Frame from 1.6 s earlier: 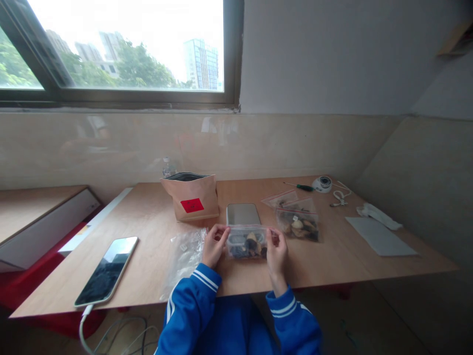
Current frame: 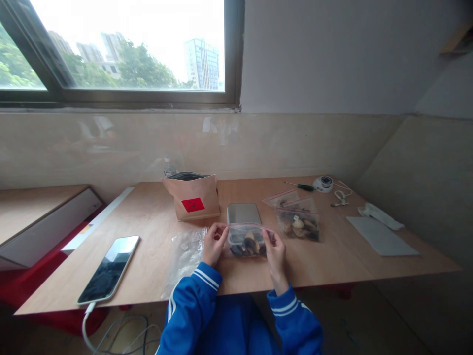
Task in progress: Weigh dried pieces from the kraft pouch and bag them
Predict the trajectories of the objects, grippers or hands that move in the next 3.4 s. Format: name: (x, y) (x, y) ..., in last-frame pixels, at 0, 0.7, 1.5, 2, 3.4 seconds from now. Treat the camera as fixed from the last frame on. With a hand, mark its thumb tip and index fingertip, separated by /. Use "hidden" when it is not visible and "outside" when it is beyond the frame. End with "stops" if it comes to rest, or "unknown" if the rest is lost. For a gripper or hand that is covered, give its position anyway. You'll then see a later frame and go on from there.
clear zip bag of dried pieces: (246, 242) (245, 244) (243, 246) (243, 248) (238, 248)
left hand: (229, 229)/(227, 229) (230, 230)/(228, 234) (232, 231)/(231, 232) (235, 234)/(235, 234) (238, 236)/(238, 236)
right hand: (264, 231)/(262, 230) (263, 233)/(263, 232) (259, 233)/(259, 232) (255, 236)/(253, 234) (243, 234)/(241, 240)

